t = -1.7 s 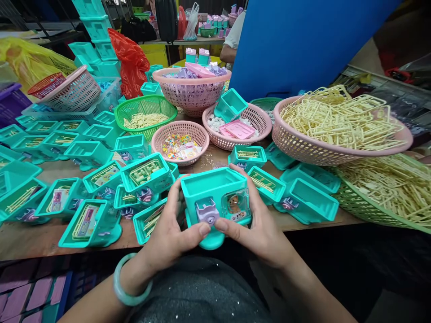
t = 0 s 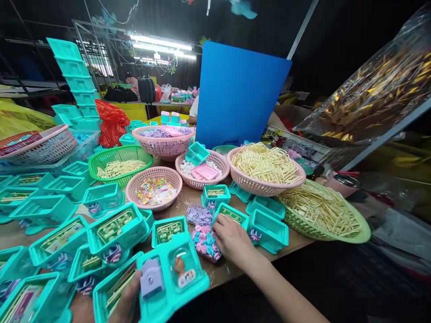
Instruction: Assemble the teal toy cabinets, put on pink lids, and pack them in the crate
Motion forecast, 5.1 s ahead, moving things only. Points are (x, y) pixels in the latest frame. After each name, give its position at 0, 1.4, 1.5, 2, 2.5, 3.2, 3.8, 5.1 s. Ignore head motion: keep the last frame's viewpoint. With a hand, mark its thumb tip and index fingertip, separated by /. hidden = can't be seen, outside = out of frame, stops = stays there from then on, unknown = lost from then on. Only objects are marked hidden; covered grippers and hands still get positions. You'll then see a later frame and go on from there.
teal toy cabinet: hidden (170, 258) (169, 258) (168, 257) (170, 256) (174, 256) (187, 283) outside
small pink knob: hidden (194, 266) (195, 266) (198, 270) (198, 271) (176, 254) outside hidden
right hand: (216, 231)/(216, 235) (198, 271)/(195, 276) (199, 272)/(196, 277) (202, 274)/(196, 283) (202, 275)/(196, 281) (201, 249)/(201, 231) (203, 316)/(206, 222) outside

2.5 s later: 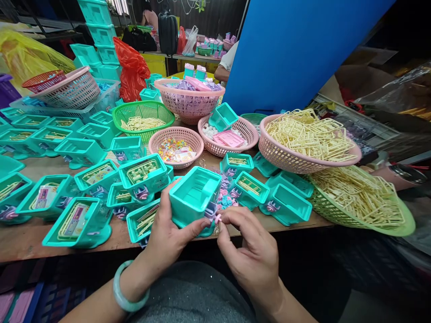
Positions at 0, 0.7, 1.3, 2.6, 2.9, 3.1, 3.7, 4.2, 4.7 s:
teal toy cabinet: (196, 199) (199, 201) (213, 223) outside outside outside outside outside hidden
small pink knob: (218, 218) (199, 201) (201, 260) outside outside outside hidden hidden hidden
left hand: (206, 216)/(182, 183) (186, 191)/(187, 179) (204, 275)/(190, 185) outside (34, 235)/outside unknown
right hand: (223, 222)/(219, 224) (225, 201)/(227, 185) (224, 250)/(232, 179) (99, 296)/(64, 268) (89, 291)/(79, 268) (164, 195)/(161, 197) unknown

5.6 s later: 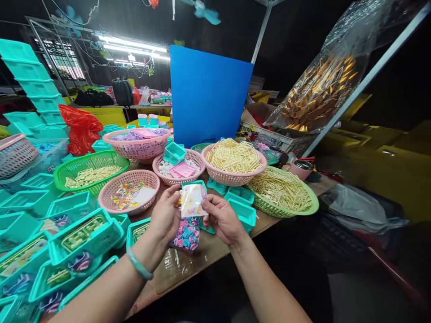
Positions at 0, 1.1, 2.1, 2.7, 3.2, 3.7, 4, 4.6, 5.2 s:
sticker sheet: (193, 200) (224, 190) (230, 213) (202, 188) (204, 174) (202, 173) (203, 173) (203, 174) (200, 174)
yellow plastic parts frame: hidden (226, 192) (222, 216) (204, 192) (207, 178) (206, 177) (207, 177) (207, 178) (204, 178)
left hand: (183, 191)/(184, 185) (215, 186)/(214, 178) (226, 209)/(227, 203) (206, 185)/(205, 181) (211, 171)/(210, 163) (210, 170)/(209, 163) stops
right hand: (200, 199)/(201, 206) (234, 186)/(226, 200) (273, 198)/(272, 196) (219, 153)/(210, 153) (207, 155)/(208, 152) (219, 164)/(222, 162) (212, 161)/(212, 157) (211, 159)/(214, 156) (215, 150)/(219, 151)

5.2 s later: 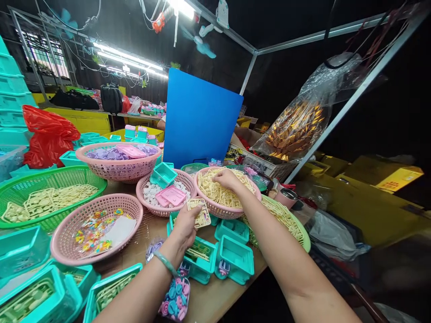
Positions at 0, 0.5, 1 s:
sticker sheet: (198, 214) (181, 221) outside
yellow plastic parts frame: (199, 213) (183, 219) outside
yellow plastic parts frame: hidden (210, 186) outside
left hand: (205, 205)/(202, 195) (179, 209)/(184, 203) outside/(108, 318)
right hand: (210, 177)/(213, 177) (216, 180)/(213, 186) outside/(132, 290)

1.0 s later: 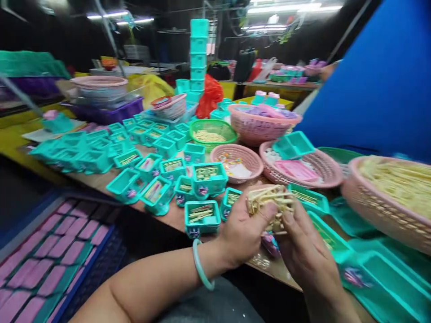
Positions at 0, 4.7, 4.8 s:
right hand: (276, 209)/(273, 192) outside outside

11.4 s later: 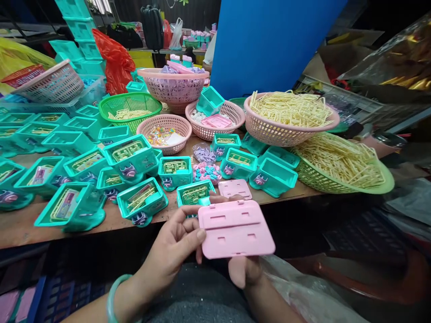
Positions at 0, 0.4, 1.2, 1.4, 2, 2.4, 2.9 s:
teal toy cabinet: (196, 197) (186, 213) (191, 215) (192, 214) (203, 239) (173, 270) outside
small pink knob: hidden hidden hidden hidden (184, 241) (154, 275) outside
pink lid: (236, 229) (206, 197) (192, 196) (193, 197) (199, 208) (156, 240) outside
left hand: (203, 231)/(204, 212) (187, 207)/(184, 192) (184, 202)/(182, 184) (182, 201)/(180, 183) (172, 208)/(184, 195) outside/(131, 230) outside
right hand: (189, 271)/(215, 197) (200, 223)/(197, 182) (202, 215)/(182, 188) (201, 214)/(180, 187) (218, 258)/(200, 190) (185, 279)/(170, 216) (59, 306)/outside

